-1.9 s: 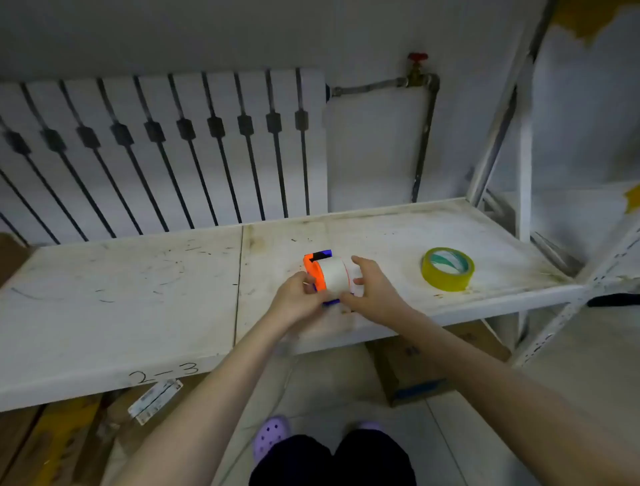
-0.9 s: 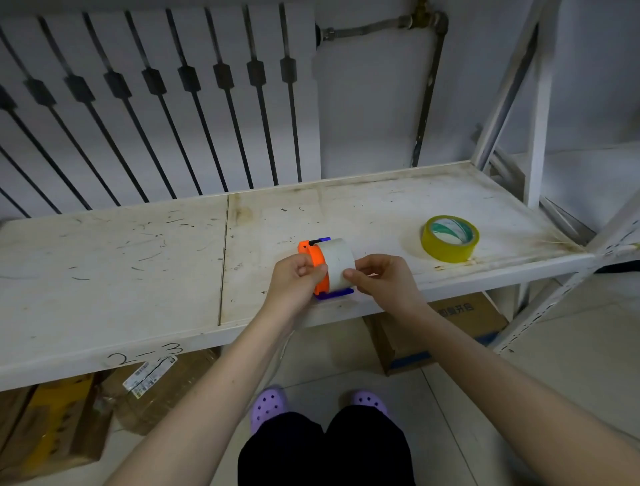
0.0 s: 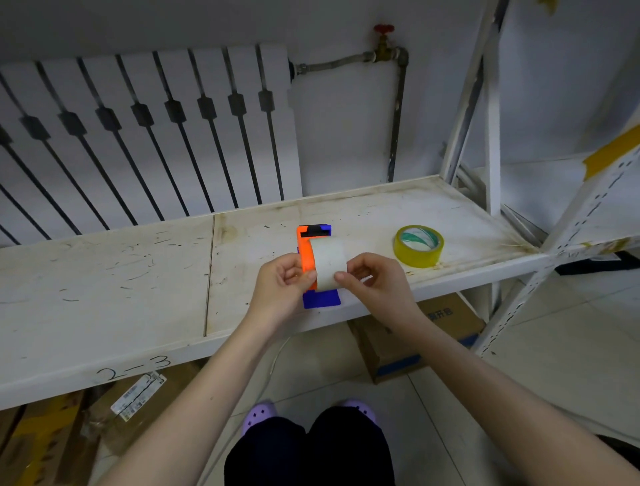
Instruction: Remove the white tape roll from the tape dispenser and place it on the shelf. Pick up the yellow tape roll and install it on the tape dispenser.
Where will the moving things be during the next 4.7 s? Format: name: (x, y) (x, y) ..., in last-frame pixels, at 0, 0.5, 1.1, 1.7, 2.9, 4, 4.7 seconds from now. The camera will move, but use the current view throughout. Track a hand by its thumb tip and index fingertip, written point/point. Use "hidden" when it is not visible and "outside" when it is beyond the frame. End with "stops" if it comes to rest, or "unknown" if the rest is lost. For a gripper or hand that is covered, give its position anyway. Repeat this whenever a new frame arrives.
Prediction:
orange and blue tape dispenser: (314, 267) (320, 268) (315, 296) (319, 287) (326, 271) (267, 273) (232, 274)
white tape roll: (329, 263) (330, 267) (330, 292) (345, 282) (456, 237) stops
yellow tape roll: (418, 246) (418, 246) (418, 246) (418, 246) (418, 246) (330, 226) (265, 268)
left hand: (315, 269)/(320, 263) (313, 275)/(319, 272) (317, 325)/(321, 263) (319, 310)/(318, 260) (324, 284)/(314, 236) (261, 270)/(258, 256) (232, 282)/(220, 263)
right hand: (335, 272)/(343, 269) (336, 282)/(345, 268) (325, 320)/(325, 268) (340, 305)/(344, 256) (441, 237)/(469, 225) (334, 237)/(334, 234) (271, 266)/(269, 261)

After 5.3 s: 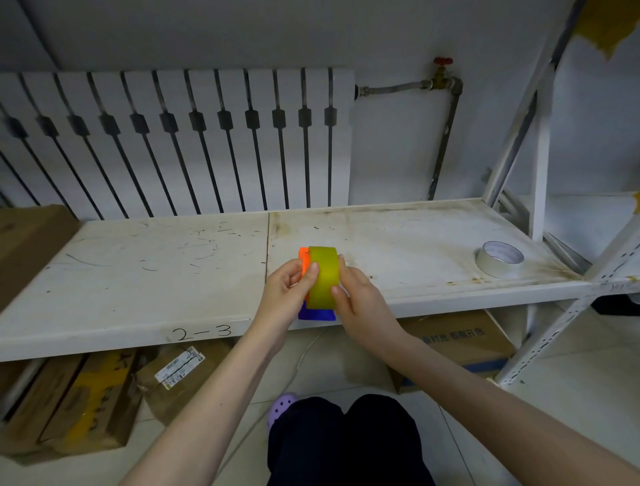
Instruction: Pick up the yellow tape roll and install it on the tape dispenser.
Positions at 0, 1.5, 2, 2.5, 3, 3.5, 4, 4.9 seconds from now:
orange and blue tape dispenser: (310, 286) (335, 289) (335, 288) (334, 284) (327, 280) (329, 281) (331, 284) (335, 287)
yellow tape roll: (322, 278) (323, 293) (325, 290) (326, 297) (324, 301) (324, 298) (327, 294) (326, 289)
left hand: (315, 262)/(324, 264) (316, 281)/(318, 282) (315, 296)/(325, 285) (319, 277)/(323, 281) (319, 279)/(323, 280) (318, 279)/(322, 282) (325, 289)/(330, 291) (318, 301)/(332, 295)
right hand: (332, 282)/(336, 251) (325, 313)/(329, 266) (322, 304)/(329, 261) (323, 321)/(329, 271) (327, 330)/(323, 277) (322, 326)/(325, 272) (322, 321)/(328, 269) (322, 314)/(328, 261)

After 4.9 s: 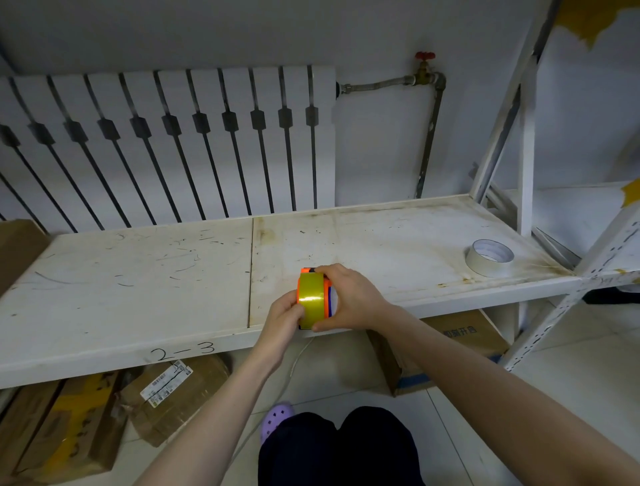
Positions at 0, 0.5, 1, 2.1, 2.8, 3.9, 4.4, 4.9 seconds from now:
left hand: (304, 313)/(318, 307) (304, 307)/(315, 309) (305, 316)/(317, 303) (308, 282)/(314, 296) (315, 316)/(316, 292) (306, 302)/(318, 299) (306, 305)/(318, 298) (302, 291)/(308, 300)
right hand: (309, 327)/(314, 269) (308, 331)/(308, 267) (308, 307)/(312, 268) (307, 317)/(313, 269) (322, 277)/(318, 279) (309, 322)/(309, 269) (315, 318)/(311, 264) (313, 310)/(318, 264)

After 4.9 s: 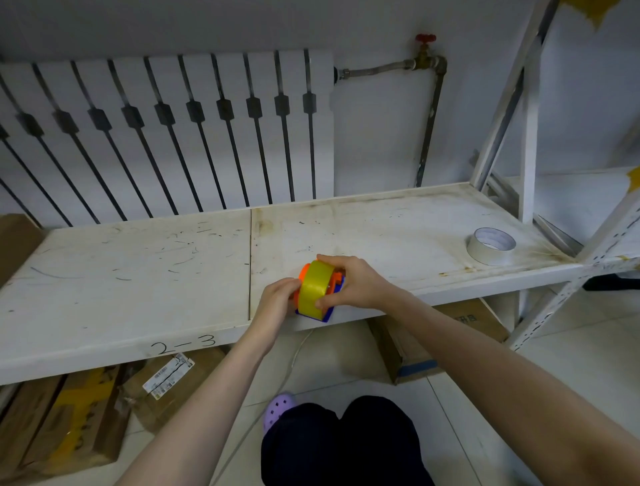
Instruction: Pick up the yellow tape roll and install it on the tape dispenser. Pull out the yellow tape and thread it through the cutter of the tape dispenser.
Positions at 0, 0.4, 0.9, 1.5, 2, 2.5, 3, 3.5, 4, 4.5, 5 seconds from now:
orange and blue tape dispenser: (323, 292) (323, 291) (322, 290) (314, 291) (315, 309) (311, 304) (325, 290) (317, 297) (327, 289) (329, 295) (326, 296)
yellow tape roll: (315, 290) (315, 289) (317, 289) (310, 288) (305, 284) (301, 278) (309, 280) (308, 279) (306, 279) (311, 280) (314, 277)
left hand: (303, 283)/(309, 292) (302, 300)/(306, 297) (315, 298)/(315, 293) (324, 295)/(304, 273) (309, 291)/(307, 278) (314, 289)/(308, 277) (317, 296)/(303, 259) (313, 293)/(302, 281) (304, 300)/(298, 266) (323, 297)/(303, 250) (327, 285)/(310, 264)
right hand: (314, 302)/(319, 255) (312, 301)/(319, 256) (318, 284)/(314, 255) (312, 267)/(313, 262) (312, 263)/(308, 267) (310, 254)/(304, 258) (349, 249)/(342, 257) (307, 235)/(302, 240) (371, 246)/(361, 240) (360, 240)/(354, 245) (338, 245)/(339, 244)

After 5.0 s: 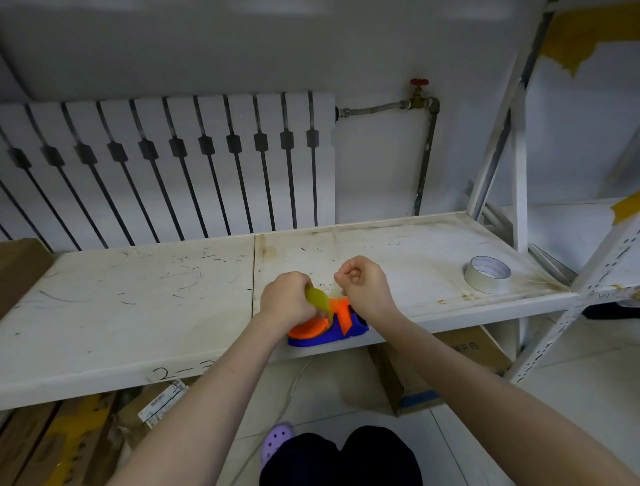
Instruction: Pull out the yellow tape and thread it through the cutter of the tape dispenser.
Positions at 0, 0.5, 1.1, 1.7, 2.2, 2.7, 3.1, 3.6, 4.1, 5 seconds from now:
orange and blue tape dispenser: (327, 323) (322, 329) (298, 319) (314, 317) (315, 316) (315, 315) (315, 318) (316, 321) stops
yellow tape roll: (315, 304) (310, 305) (285, 303) (267, 301) (267, 302) (269, 301) (270, 299) stops
left hand: (328, 311)/(311, 290) (326, 313)/(308, 293) (294, 308)/(285, 283) (322, 297)/(329, 282) (339, 315)/(333, 284) (318, 318)/(323, 304) (316, 318)/(319, 315) (316, 320)/(322, 315) (315, 318)/(315, 322) (310, 328)/(321, 326)
right hand: (339, 273)/(340, 272) (366, 242)/(365, 241) (367, 288)/(368, 289) (366, 295)/(365, 297) (360, 296)/(369, 292) (358, 308)/(366, 301) (359, 312)/(365, 305) (357, 319)/(362, 313) (355, 323)/(364, 316) (359, 327)/(369, 322)

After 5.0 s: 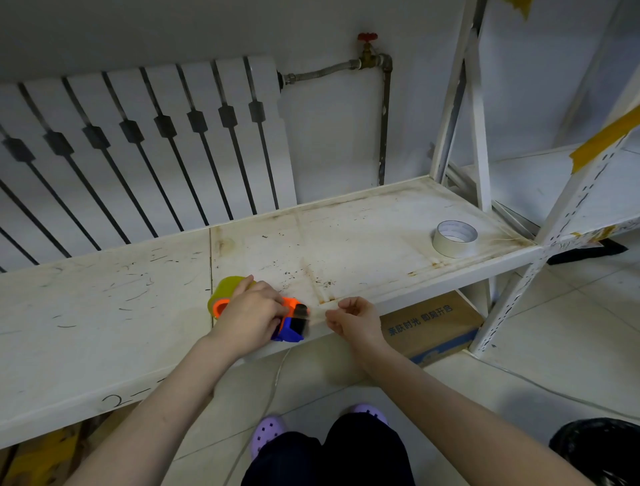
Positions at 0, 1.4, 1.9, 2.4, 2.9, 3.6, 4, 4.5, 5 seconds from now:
orange and blue tape dispenser: (278, 319) (277, 314) (293, 295) (283, 287) (281, 292) (289, 298) stops
yellow tape roll: (226, 296) (229, 302) (228, 309) (227, 318) (268, 300) (278, 299) stops
left hand: (275, 324)/(287, 321) (310, 331)/(302, 300) (319, 295)/(296, 261) (312, 292)/(285, 260) (306, 290)/(276, 260) (311, 290)/(282, 260) stops
right hand: (328, 314)/(338, 308) (335, 304)/(346, 301) (314, 247)/(323, 237) (308, 248)/(316, 237) (312, 246)/(318, 239) (296, 234)/(295, 234) (308, 231)/(308, 228) (322, 254)/(326, 250) (309, 271)/(309, 273)

